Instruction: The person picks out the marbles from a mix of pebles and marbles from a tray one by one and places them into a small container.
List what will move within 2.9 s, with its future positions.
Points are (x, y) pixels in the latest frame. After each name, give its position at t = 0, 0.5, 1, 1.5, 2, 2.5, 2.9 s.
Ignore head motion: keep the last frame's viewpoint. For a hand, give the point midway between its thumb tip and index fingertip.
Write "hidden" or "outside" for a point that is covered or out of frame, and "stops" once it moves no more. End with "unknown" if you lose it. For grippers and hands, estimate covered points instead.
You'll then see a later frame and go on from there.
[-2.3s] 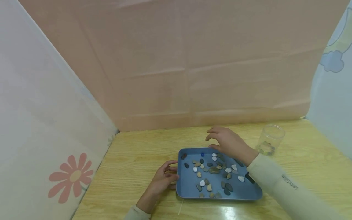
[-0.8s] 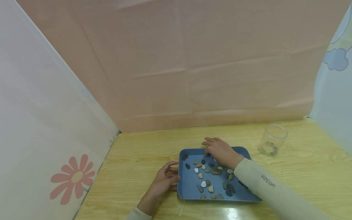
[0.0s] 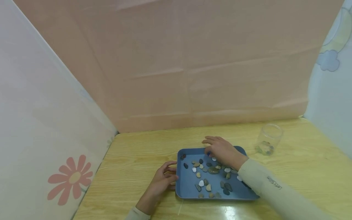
blue glass marble: (209, 155) (211, 150) (215, 147) (218, 145) (227, 139) (244, 130) (254, 128)
right hand: (211, 158) (215, 153) (217, 151) (221, 148) (229, 142) (248, 134) (257, 132)

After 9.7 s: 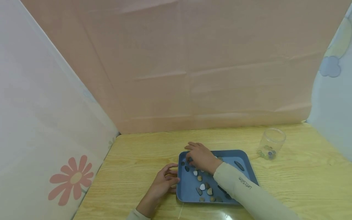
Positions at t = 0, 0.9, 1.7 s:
reddish-brown glass marble: (190, 163) (198, 154) (213, 148)
right hand: (192, 166) (200, 158) (216, 152)

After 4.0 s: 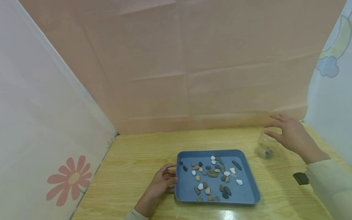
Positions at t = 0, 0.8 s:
right hand: (269, 130) (228, 136)

